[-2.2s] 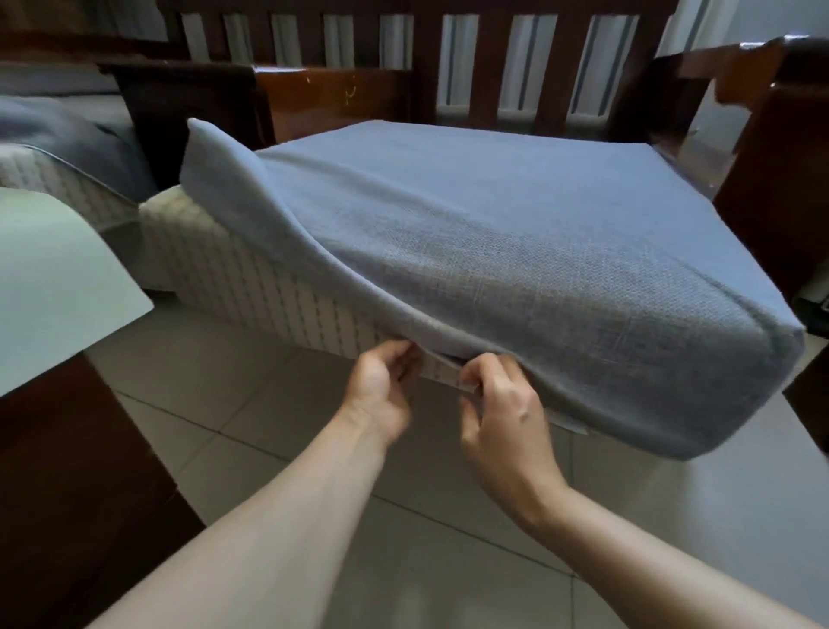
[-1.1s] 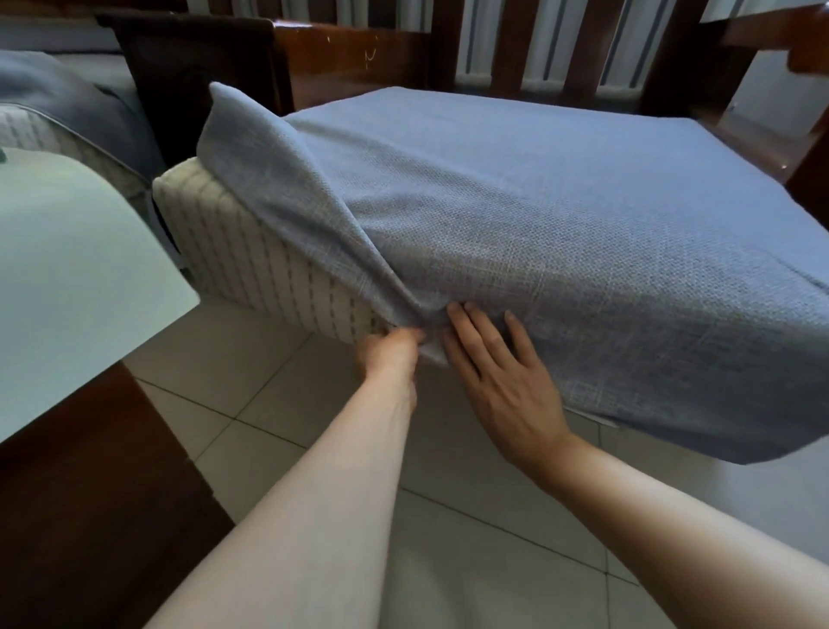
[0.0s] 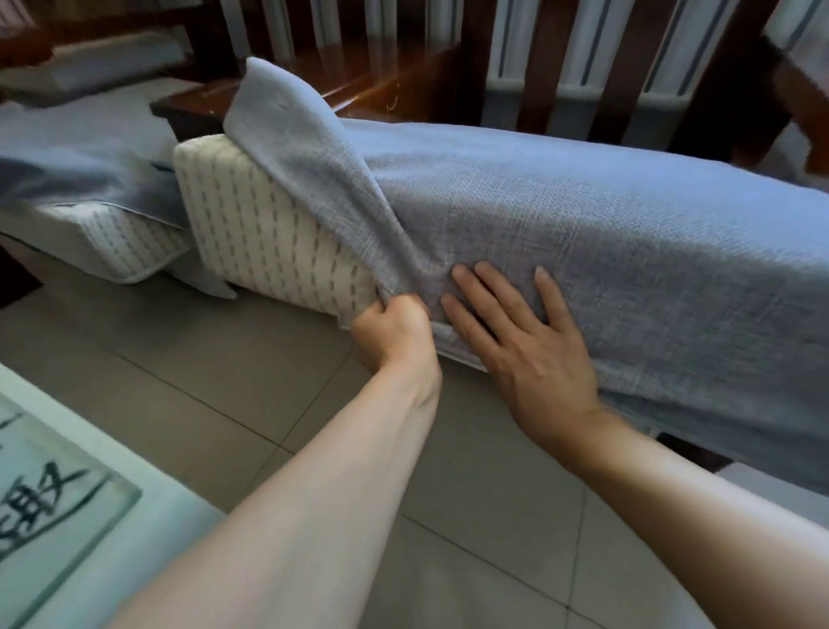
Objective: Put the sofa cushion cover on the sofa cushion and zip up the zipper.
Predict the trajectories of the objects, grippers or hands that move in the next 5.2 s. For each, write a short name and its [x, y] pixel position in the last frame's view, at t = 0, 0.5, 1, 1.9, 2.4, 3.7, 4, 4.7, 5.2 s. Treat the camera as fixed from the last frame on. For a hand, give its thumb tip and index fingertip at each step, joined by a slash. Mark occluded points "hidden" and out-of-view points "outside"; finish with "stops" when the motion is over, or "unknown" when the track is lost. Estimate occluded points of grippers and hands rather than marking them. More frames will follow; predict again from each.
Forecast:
cream patterned sofa cushion: [479, 272] outside outside outside outside outside outside outside outside
blue-grey zippered cushion cover: [544, 253] outside outside outside outside outside outside outside outside
left hand: [424, 306]/[417, 296] outside outside outside outside outside outside outside outside
right hand: [496, 325]/[463, 283] outside outside outside outside outside outside outside outside

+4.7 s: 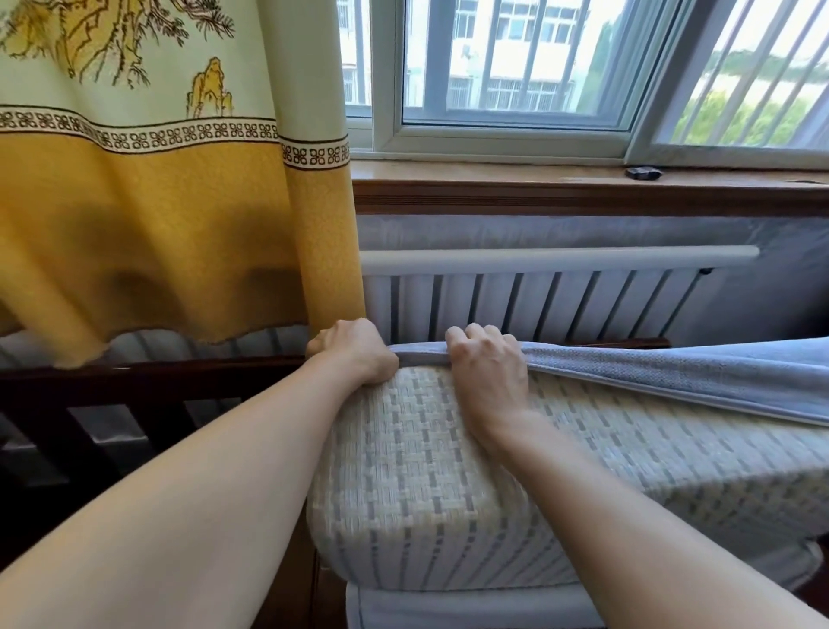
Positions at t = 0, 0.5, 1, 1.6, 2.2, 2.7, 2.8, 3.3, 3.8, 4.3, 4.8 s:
cream patterned sofa cushion: [596, 473] [588, 469] [574, 472] [599, 503] [609, 544] [600, 548] [602, 562] [674, 577] [601, 543] [651, 555] [727, 561]
blue-grey zippered cushion cover: [635, 370] [618, 367] [589, 372] [610, 412] [614, 458] [607, 464] [607, 475] [673, 472] [624, 441] [720, 460] [774, 459]
left hand: [384, 354]/[369, 351] [371, 356]/[375, 369] [363, 345]/[346, 374] [356, 389]/[353, 402] [361, 487]/[348, 532] [330, 523]/[336, 524] [333, 506]/[339, 528] [439, 511]/[445, 485] [730, 533]/[743, 479] [811, 485]/[816, 470] outside
right hand: [471, 360]/[458, 369] [472, 351]/[449, 341] [403, 354]/[421, 352] [393, 394]/[428, 398] [400, 501]/[433, 455] [454, 512]/[446, 532] [455, 524]/[441, 543] [568, 508]/[550, 495] outside outside outside

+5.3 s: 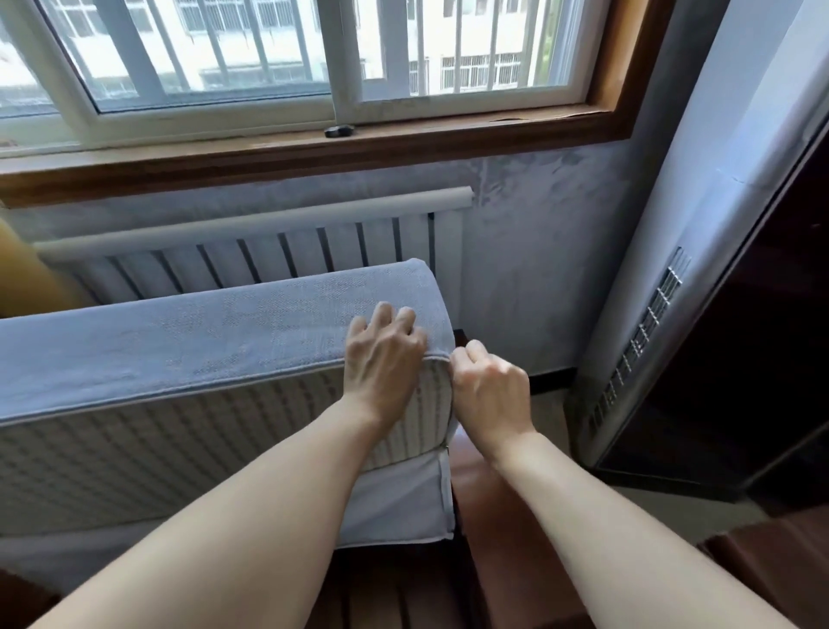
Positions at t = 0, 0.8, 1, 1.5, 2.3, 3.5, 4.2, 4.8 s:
cream patterned sofa cushion: [220, 441] [240, 419] [240, 415] [240, 415] [240, 415] [193, 400] [198, 386] [184, 383]
blue-grey zippered cushion cover: [227, 340] [248, 436] [276, 490] [269, 543] [226, 576] [293, 462] [305, 455] [297, 445]
left hand: [387, 364]/[400, 363] [393, 520]/[407, 459] [401, 538]/[408, 483] [380, 588]/[388, 529] [416, 554]/[407, 532] [431, 349]/[437, 355] [435, 346]/[441, 347] [433, 337]/[430, 339]
right hand: [470, 366]/[464, 382] [474, 493]/[476, 466] [459, 499]/[465, 463] [419, 536]/[419, 536] [454, 505]/[430, 489] [457, 348]/[456, 354] [456, 350]/[464, 361] [460, 437]/[453, 432]

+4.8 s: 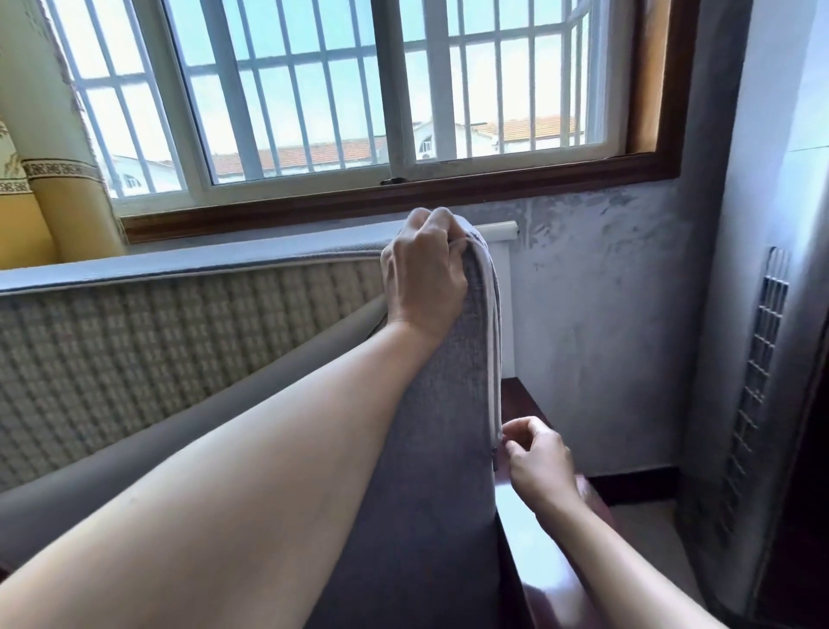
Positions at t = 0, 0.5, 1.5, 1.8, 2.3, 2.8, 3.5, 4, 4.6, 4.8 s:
cream patterned sofa cushion: [207, 357] [204, 354] [198, 370] [196, 373] [167, 374] [65, 383] [222, 394] [198, 395] [141, 387] [110, 387]
blue-grey zippered cushion cover: [298, 389] [295, 386] [276, 359] [273, 327] [247, 313] [167, 314] [109, 313] outside outside outside
left hand: [456, 235]/[454, 239] [457, 236]/[456, 241] [462, 230]/[457, 237] [462, 225]/[453, 236] [384, 252]/[380, 255] [190, 290]/[189, 277] outside outside outside outside
right hand: [510, 442]/[499, 433] [492, 456]/[494, 450] [506, 305]/[498, 323] [500, 236]/[494, 253] [476, 215]/[481, 239] [369, 225]/[366, 245] [221, 237]/[211, 257] outside outside outside

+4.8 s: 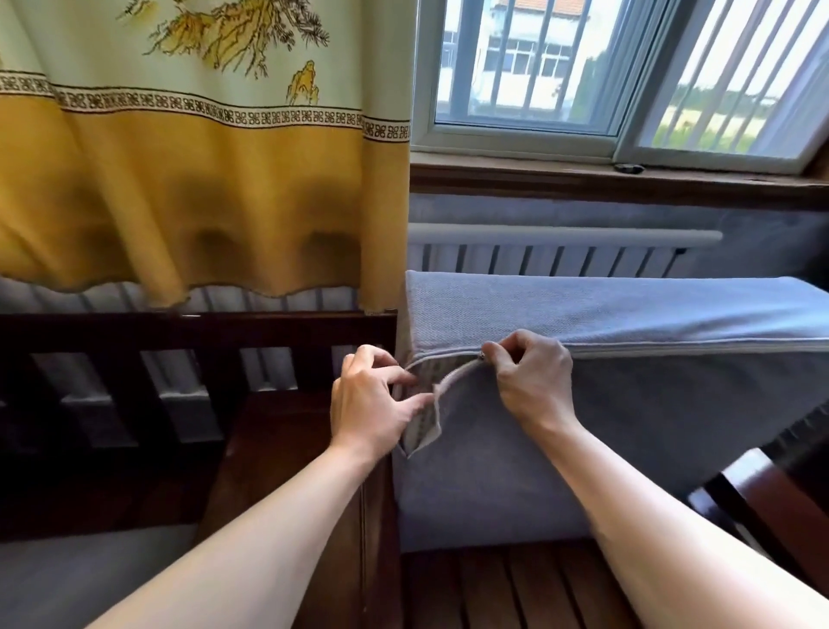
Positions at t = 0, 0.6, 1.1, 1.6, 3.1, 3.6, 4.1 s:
cream patterned sofa cushion: [609, 415] [589, 418] [598, 416] [582, 413] [608, 411] [613, 405] [602, 409]
blue-grey zippered cushion cover: [609, 415] [589, 418] [598, 416] [582, 413] [608, 411] [613, 405] [602, 409]
left hand: [436, 390]/[417, 380] [420, 367]/[413, 373] [425, 367]/[427, 371] [412, 366]/[418, 390] [416, 346]/[423, 359] [442, 352]/[429, 355] [414, 358]/[409, 356]
right hand: [484, 338]/[492, 357] [419, 338]/[426, 356] [444, 371]/[437, 348] [443, 355]/[436, 357] [455, 352]/[453, 352] [453, 352]/[447, 351] [452, 346]/[446, 348]

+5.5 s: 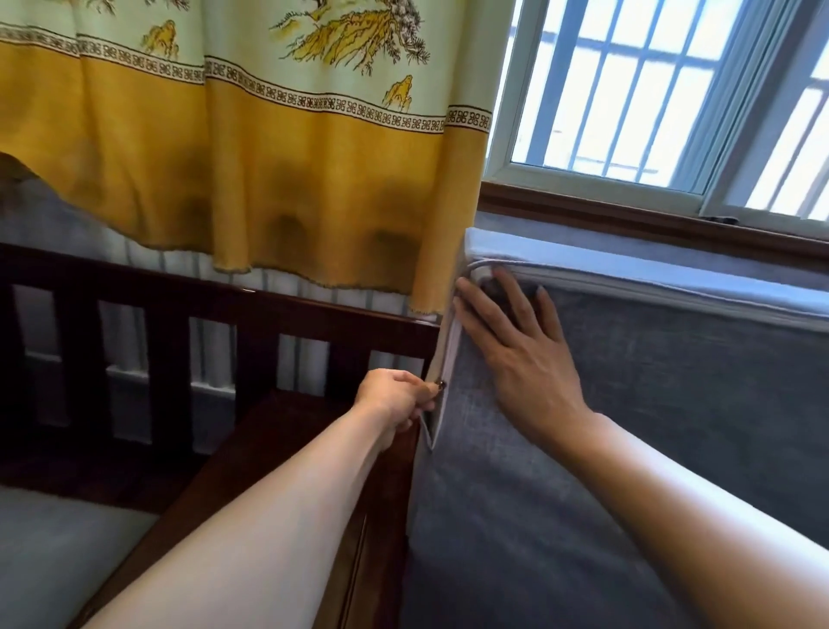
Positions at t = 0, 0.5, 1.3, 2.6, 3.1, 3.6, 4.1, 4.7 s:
cream patterned sofa cushion: [628, 447] [599, 452] [705, 411] [781, 402] outside outside outside outside
blue-grey zippered cushion cover: [628, 447] [599, 452] [705, 411] [779, 395] outside outside outside outside
left hand: [436, 387]/[426, 392] [425, 438]/[419, 447] [470, 391]/[459, 385] [730, 314]/[752, 276] outside unknown
right hand: [500, 350]/[462, 293] [479, 378]/[448, 325] [542, 371]/[513, 329] outside outside outside outside outside

